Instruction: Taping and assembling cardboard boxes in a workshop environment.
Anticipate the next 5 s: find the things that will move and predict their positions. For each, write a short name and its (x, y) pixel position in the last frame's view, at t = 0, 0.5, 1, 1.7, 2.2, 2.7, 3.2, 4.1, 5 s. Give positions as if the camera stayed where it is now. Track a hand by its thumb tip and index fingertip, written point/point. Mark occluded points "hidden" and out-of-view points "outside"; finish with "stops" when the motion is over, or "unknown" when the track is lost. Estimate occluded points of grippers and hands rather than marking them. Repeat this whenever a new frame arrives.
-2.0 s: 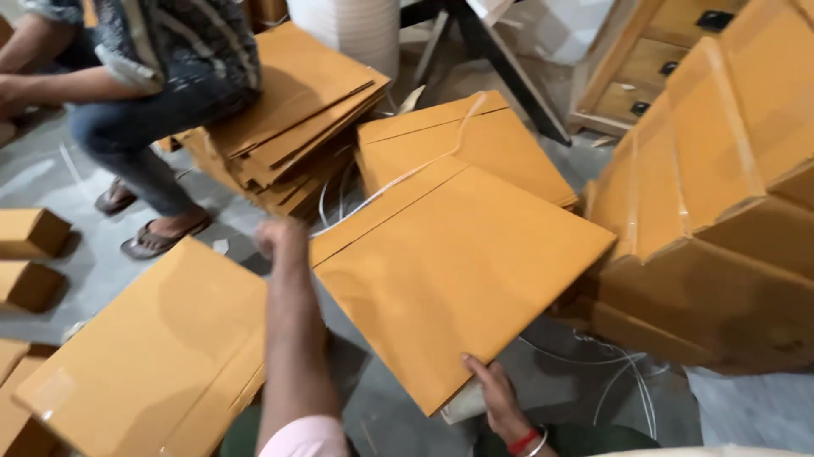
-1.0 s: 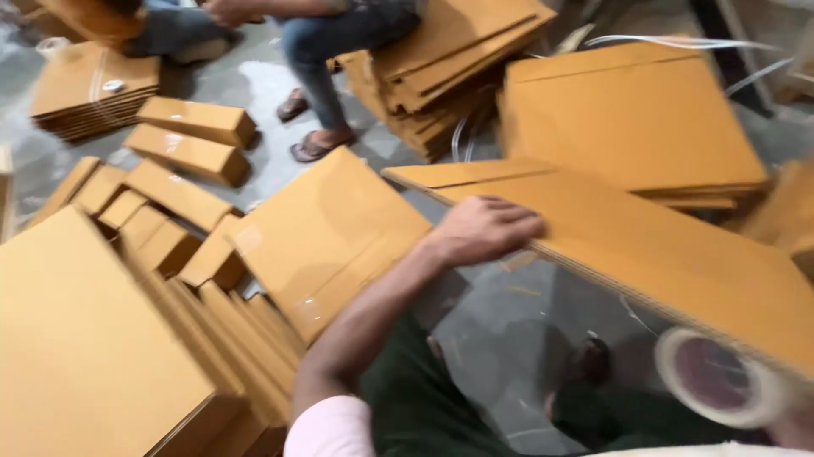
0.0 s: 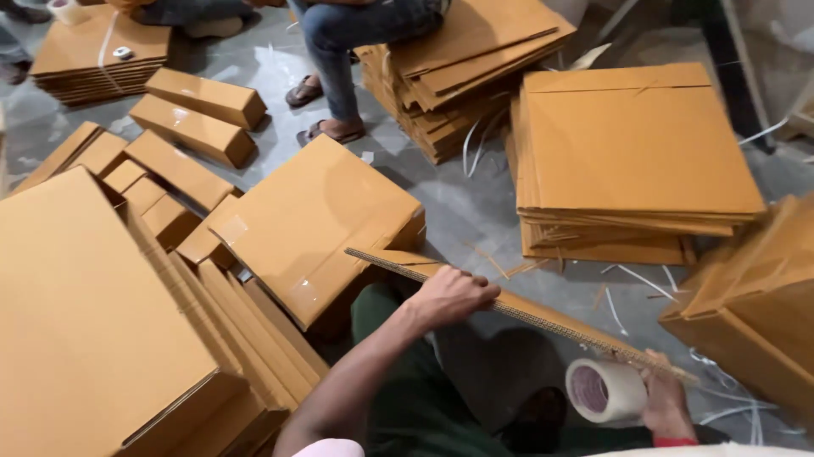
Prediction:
narrow brown cardboard box: (521, 312) (542, 291) (541, 300) (563, 316) (565, 312) (571, 305) (571, 307) (578, 306) (565, 297)
roll of clear packing tape: (605, 390) (618, 365) (652, 246) (620, 264) (629, 266) (602, 242) (596, 234) stops
left hand: (490, 305)/(487, 294) (515, 273)/(519, 257) (538, 296)/(558, 260) (547, 321)/(559, 299) (588, 347)/(600, 341) (621, 350)/(634, 347) (476, 235)/(469, 210) (449, 238)/(437, 231) (431, 231)/(425, 237)
right hand: (647, 366)/(638, 357) (664, 344)/(630, 344) (600, 276)/(620, 251) (586, 298)/(587, 277) (586, 292)/(594, 282) (561, 268)/(569, 259) (557, 260)/(567, 248) stops

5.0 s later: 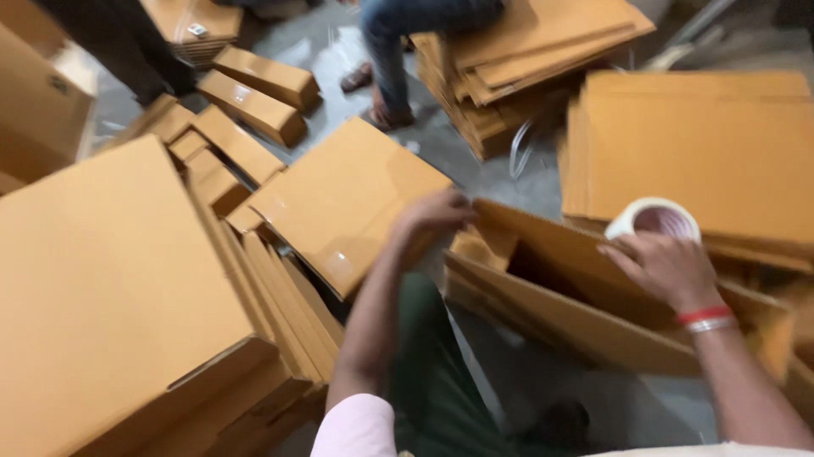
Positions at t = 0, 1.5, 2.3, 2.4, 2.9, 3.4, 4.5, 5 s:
narrow brown cardboard box: (610, 298) (604, 307) (557, 302) (556, 302) (564, 307) (585, 299) (610, 312) (590, 297)
roll of clear packing tape: (654, 228) (646, 229) outside (802, 381) (741, 375) (766, 342) (705, 277) (727, 248)
left hand: (474, 215)/(467, 221) (472, 245)/(481, 241) (453, 246)/(459, 240) (454, 245)/(459, 242) (456, 247)/(461, 239) (469, 243)/(465, 229) (544, 314)/(534, 300) (533, 289)/(555, 272)
right hand: (608, 257)/(618, 248) (615, 265)/(617, 252) outside outside/(799, 352) (669, 346)/(731, 374) (675, 330)/(730, 344) (687, 324)/(710, 348) unknown

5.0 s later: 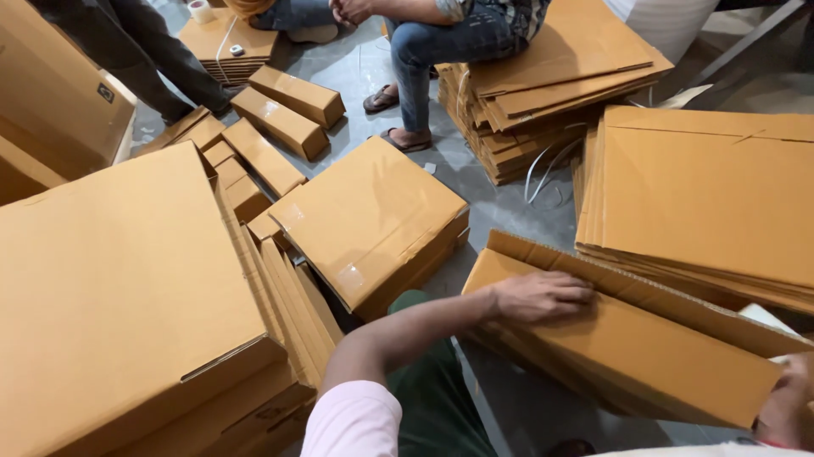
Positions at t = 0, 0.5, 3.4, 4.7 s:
narrow brown cardboard box: (630, 336) (643, 346) (641, 337) (634, 349)
roll of clear packing tape: (778, 296) outside (786, 347) (636, 271)
left hand: (569, 324)/(592, 309) (579, 372)/(612, 321) (630, 379)/(647, 302) (644, 366)/(655, 313)

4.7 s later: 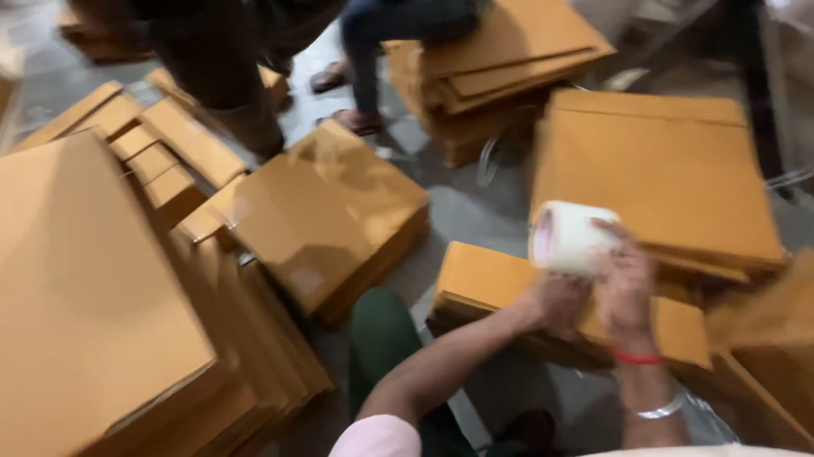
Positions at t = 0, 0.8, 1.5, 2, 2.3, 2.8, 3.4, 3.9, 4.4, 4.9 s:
narrow brown cardboard box: (570, 308) (540, 307) (539, 319) (539, 319) (540, 320) (544, 320) (543, 317) (554, 319) (557, 316) (542, 300)
roll of clear packing tape: (574, 239) (691, 345) (663, 324) (676, 427) (677, 411) (660, 406) (638, 396) (644, 391) (632, 396) (608, 387)
left hand: (579, 323)/(586, 273) (575, 355)/(575, 273) (671, 291)/(657, 291) (651, 275)/(631, 276) (639, 283)/(624, 266) (643, 293)/(615, 278) (633, 301)/(646, 296) (671, 308)/(648, 308) (663, 387)/(674, 330) (647, 381)/(647, 372)
right hand: (608, 248)/(601, 226) (742, 346)/(721, 334) (701, 316)/(721, 284) (684, 421)/(706, 384) (686, 404)/(710, 377) (675, 399)/(692, 375) (657, 383)/(672, 369) (659, 378)/(683, 370) (644, 379)/(665, 376) (627, 379)/(641, 362)

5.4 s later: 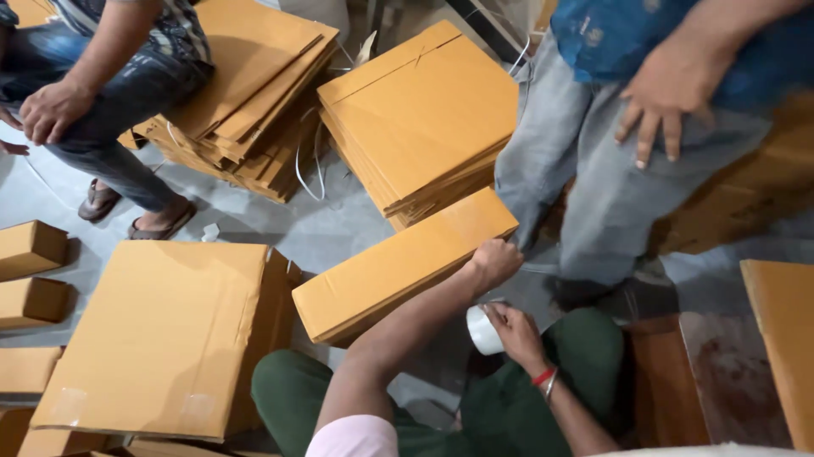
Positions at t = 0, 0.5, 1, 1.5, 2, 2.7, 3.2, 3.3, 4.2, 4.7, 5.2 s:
narrow brown cardboard box: (406, 265) (406, 265) (412, 264) (415, 271) (415, 277) (410, 242) (410, 242) (410, 242) (424, 242) (418, 243) (416, 240)
roll of clear packing tape: (487, 328) (506, 272) (483, 290) (481, 287) (482, 289) (426, 317) (416, 337) (412, 334) stops
left hand: (512, 263)/(508, 264) (481, 205)/(467, 198) (487, 207)/(469, 208) (491, 205)/(464, 210) (471, 308)/(469, 250) (421, 306)/(413, 294) (334, 251)/(324, 255) (337, 253)/(323, 256) (372, 255)/(379, 261) (386, 334)/(336, 270) (375, 326)/(338, 268)
right hand: (489, 308)/(489, 305) (516, 274)/(521, 255) (491, 285)/(496, 272) (494, 281)/(501, 268) (490, 282)/(493, 274) (428, 327)/(422, 278) (414, 338)/(408, 302) (409, 334)/(404, 297) (415, 316)/(417, 292) stops

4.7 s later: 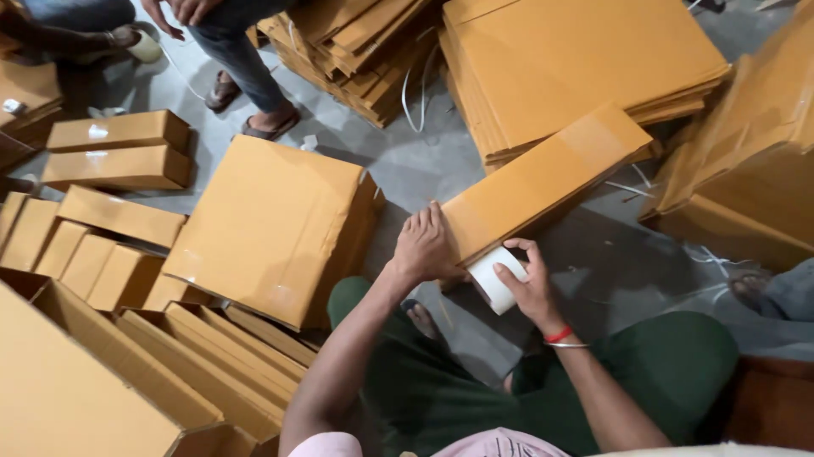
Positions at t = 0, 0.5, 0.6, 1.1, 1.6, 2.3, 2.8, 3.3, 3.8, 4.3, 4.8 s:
narrow brown cardboard box: (534, 190) (532, 186) (529, 184) (512, 184) (511, 186) (513, 187) (512, 191) (510, 186) stops
roll of clear packing tape: (499, 279) (493, 277) (491, 274) (491, 286) (482, 321) (480, 256) (483, 280) (471, 269) (486, 258) (489, 269) (482, 274)
left hand: (467, 275)/(431, 201) (457, 265)/(434, 200) (458, 257)/(434, 198) (498, 262)/(492, 260) (500, 255)/(498, 255) (461, 188)/(445, 195) (464, 191)/(450, 204) (462, 189)/(451, 207) (460, 186)/(452, 200) stops
right hand: (496, 267)/(506, 244) (491, 267)/(504, 242) (490, 267)/(502, 244) (497, 267)/(496, 254) (481, 307)/(481, 304) (493, 267)/(502, 244) (493, 276)/(498, 265) (477, 270)/(488, 252) (471, 289)/(466, 268) (476, 297)/(466, 275) (475, 305)/(460, 285)

